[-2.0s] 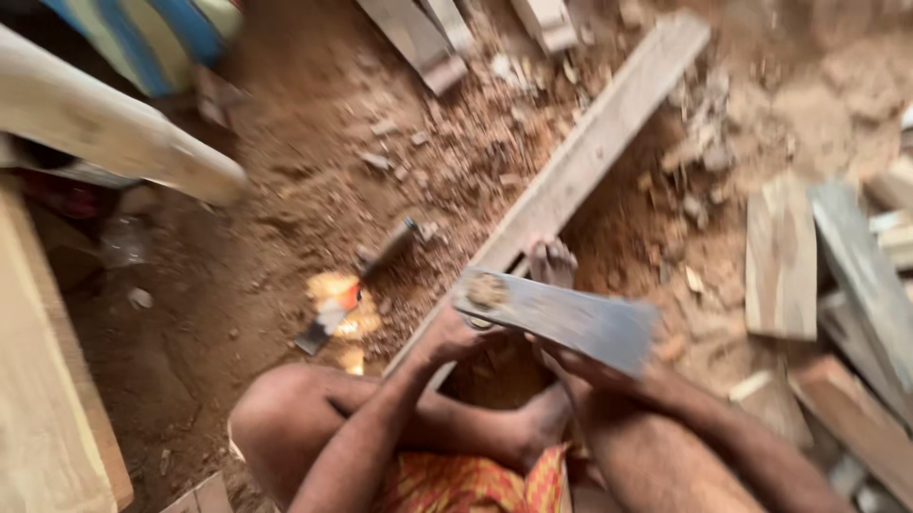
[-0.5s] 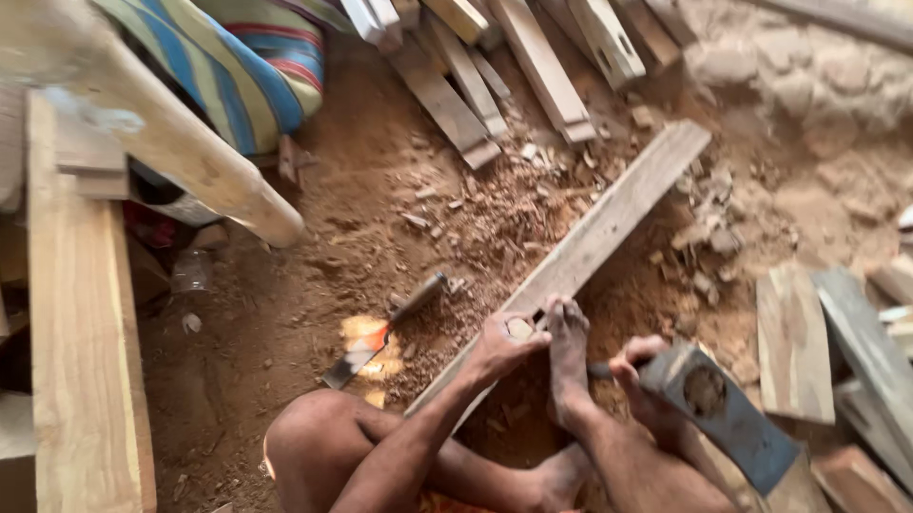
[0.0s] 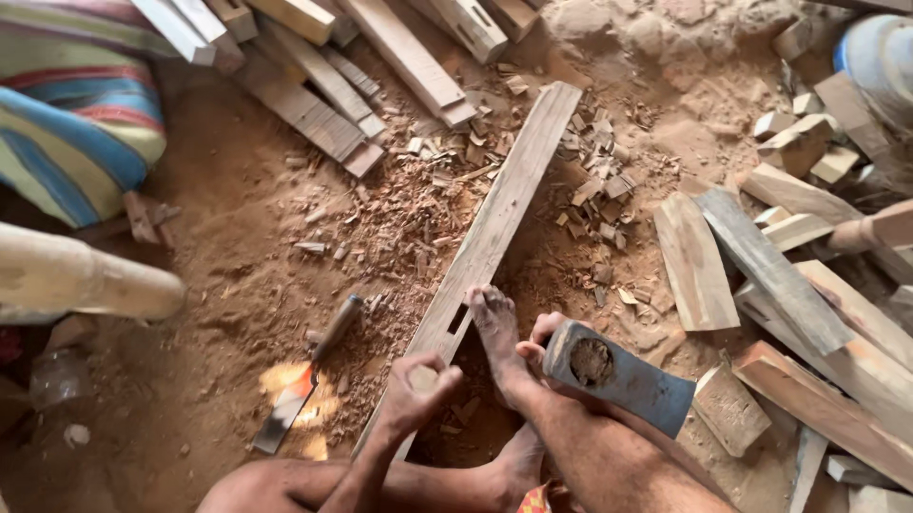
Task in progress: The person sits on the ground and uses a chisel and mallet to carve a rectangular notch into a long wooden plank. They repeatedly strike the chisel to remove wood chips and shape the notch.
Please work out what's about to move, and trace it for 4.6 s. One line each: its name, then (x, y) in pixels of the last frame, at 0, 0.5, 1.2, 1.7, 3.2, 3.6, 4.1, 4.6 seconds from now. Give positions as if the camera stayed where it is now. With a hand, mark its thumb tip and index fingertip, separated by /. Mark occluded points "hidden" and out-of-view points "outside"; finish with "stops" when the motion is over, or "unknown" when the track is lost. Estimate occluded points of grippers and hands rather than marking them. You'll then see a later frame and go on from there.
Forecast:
narrow chisel with wooden handle: (422, 378) (372, 337) (486, 404) (489, 401) (488, 354) (478, 344) (458, 388) (445, 369)
iron-headed adze used as mallet: (606, 370) (632, 369) (714, 370) (701, 369) (610, 343) (648, 354) (729, 359) (712, 361)
left hand: (461, 356)/(447, 367) (414, 339)/(397, 335) (558, 405)/(542, 414) (550, 391)/(527, 405) (513, 354)/(499, 356) (500, 366)/(487, 373) (496, 383)/(469, 389) (487, 367)/(462, 373)
right hand: (477, 304)/(474, 288) (481, 304)/(472, 284) (638, 358)/(653, 344) (626, 357)/(640, 341) (509, 358)/(520, 350) (572, 352)/(586, 342) (488, 301)/(490, 281) (535, 317)/(529, 311)

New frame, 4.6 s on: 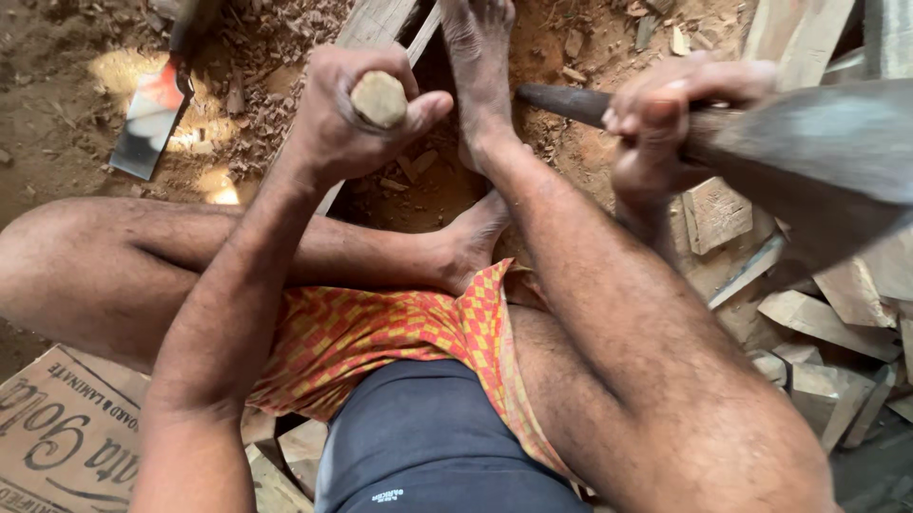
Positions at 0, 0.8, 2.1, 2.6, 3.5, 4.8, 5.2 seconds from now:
narrow chisel with wooden handle: (378, 100) (399, 37) (391, 80) (374, 117) (370, 164) (394, 101) outside
iron-headed adze used as mallet: (770, 150) (658, 155) (764, 134) (552, 123) (580, 130) (783, 196) (710, 177)
left hand: (443, 106)/(405, 111) (459, 70)/(408, 79) (435, 95)/(405, 99) (440, 132)/(405, 132) (428, 162)/(392, 156) (448, 96)/(432, 89) outside
right hand: (535, 33)/(525, 26) (464, 11)/outside (470, 30)/outside (468, 29)/outside (447, 25)/outside (442, 61)/(486, 12) (461, 17)/(446, 3)

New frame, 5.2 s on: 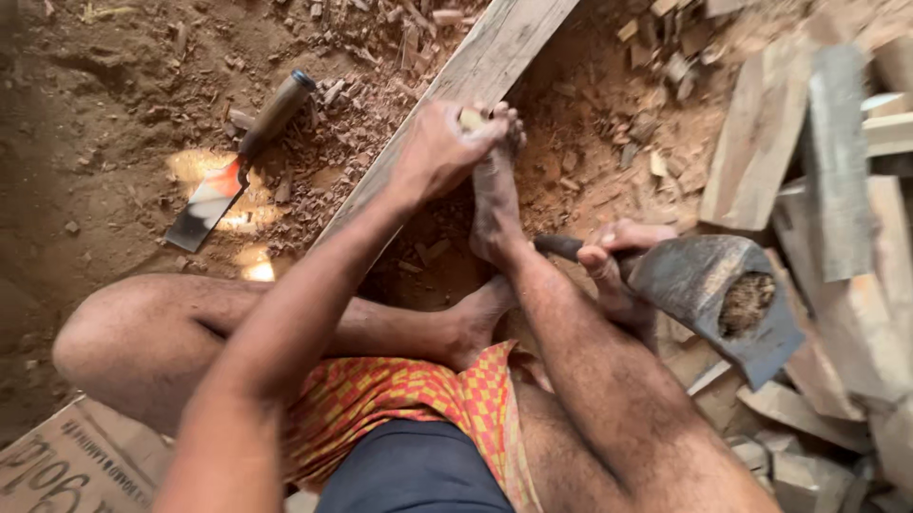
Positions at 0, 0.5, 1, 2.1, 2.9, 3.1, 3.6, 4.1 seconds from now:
narrow chisel with wooden handle: (471, 121) (433, 164) (477, 183) (488, 173) (449, 185) (457, 175) (402, 267) (464, 151)
iron-headed adze used as mallet: (692, 285) (740, 309) (788, 257) (706, 265) (550, 154) (797, 233) (569, 194) (752, 239)
left hand: (506, 113)/(495, 124) (480, 196)/(456, 188) (516, 215)/(494, 184) (520, 203)/(498, 184) (487, 202)/(467, 187) (484, 205)/(449, 203) (475, 241)/(458, 243) (490, 173)/(472, 177)
right hand: (487, 141)/(473, 124) (484, 146)/(498, 122) (483, 164)/(496, 138) (488, 173)/(481, 164) (511, 194)/(520, 165) (493, 176)/(496, 135) (547, 213)/(564, 165) (643, 174)/(688, 130)

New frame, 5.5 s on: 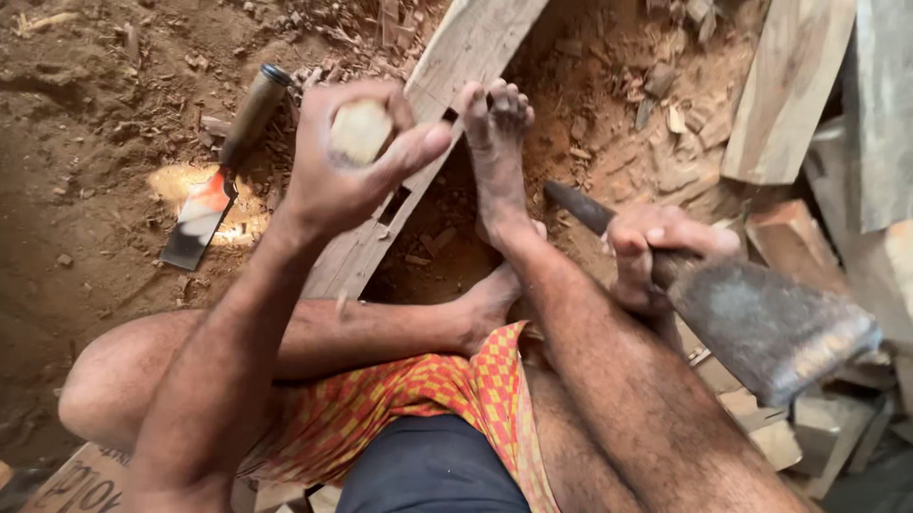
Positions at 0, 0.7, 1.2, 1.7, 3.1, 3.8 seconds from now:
narrow chisel with wooden handle: (361, 133) (497, 162) (486, 149) (431, 197) (346, 183) (398, 200)
iron-headed adze used as mallet: (728, 302) outside (830, 207) (607, 165) (742, 268) (695, 221)
left hand: (442, 150)/(412, 160) (532, 182)/(507, 177) (512, 172)/(493, 170) (486, 198)/(455, 192) (422, 185)/(390, 178) (448, 195)/(420, 203)
right hand: (491, 129)/(473, 88) (524, 141)/(485, 146) (518, 124)/(478, 125) (547, 202)/(552, 169) (528, 123)/(480, 80) (486, 125)/(489, 78)

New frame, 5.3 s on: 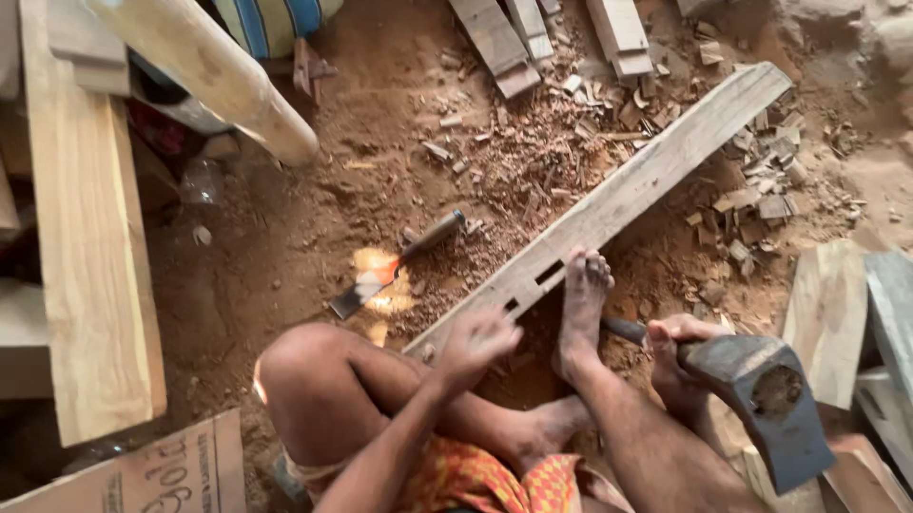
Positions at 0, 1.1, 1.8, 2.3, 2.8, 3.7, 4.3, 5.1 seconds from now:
narrow chisel with wooden handle: (485, 333) (419, 271) (404, 284) (500, 288) (542, 325) (526, 308) (572, 252) (492, 310)
iron-headed adze used as mallet: (742, 382) (770, 428) (775, 495) outside (767, 442) (912, 410) (729, 360) (743, 480)
left hand: (508, 345)/(498, 352) (492, 339)/(503, 274) (468, 327)/(486, 256) (545, 295)/(521, 297) (580, 341)/(549, 326) (557, 321)/(536, 316) (598, 265)/(590, 258) (469, 346)/(457, 350)
right hand: (574, 273)/(577, 257) (582, 274)/(578, 252) (589, 292)/(588, 266) (591, 306)/(589, 278) (676, 378)/(695, 366) (714, 303)/(729, 270) (575, 290)/(576, 263) (590, 284)/(579, 255)

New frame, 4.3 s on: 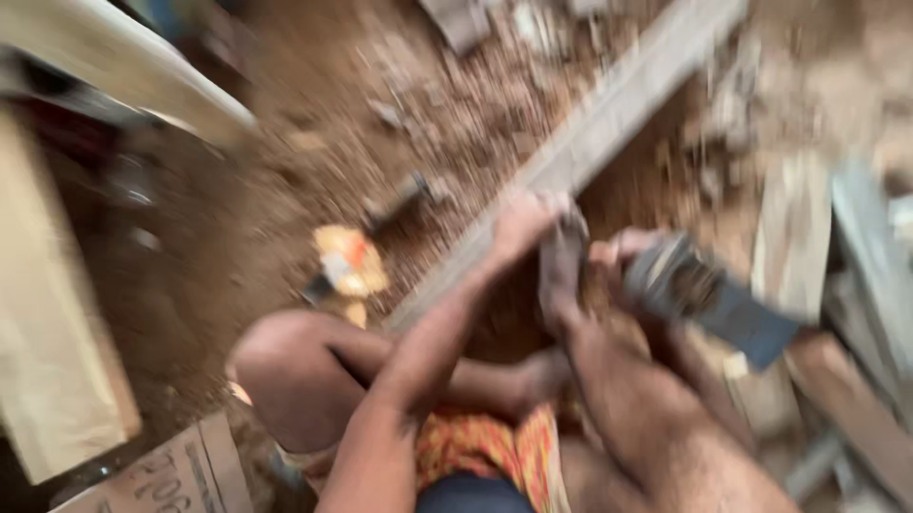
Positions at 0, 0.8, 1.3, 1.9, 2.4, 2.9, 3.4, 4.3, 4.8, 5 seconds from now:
narrow chisel with wooden handle: (539, 208) (464, 281) (466, 239) (503, 291) (503, 258) (508, 274) (467, 307) (460, 271) (501, 277) (500, 281)
iron-headed adze used as mallet: (699, 292) (719, 400) (832, 469) (737, 372) (757, 303) (603, 261) (722, 318) (751, 356) (820, 470) (769, 402)
left hand: (566, 218)/(558, 211) (443, 321)/(433, 326) (504, 261)/(485, 248) (533, 306)/(512, 298) (530, 286)/(519, 277) (522, 296)/(521, 281) (513, 299)/(500, 305) (495, 296)/(487, 288) (542, 300)/(513, 291) (541, 299)/(513, 293)
right hand: (547, 244)/(546, 217) (562, 235)/(548, 208) (553, 256)/(556, 237) (565, 248)/(561, 208) (610, 245)/(630, 190) (600, 249)/(606, 213) (566, 225)/(574, 194) (546, 233)/(546, 221) (548, 252)/(545, 228) (569, 230)/(575, 206)

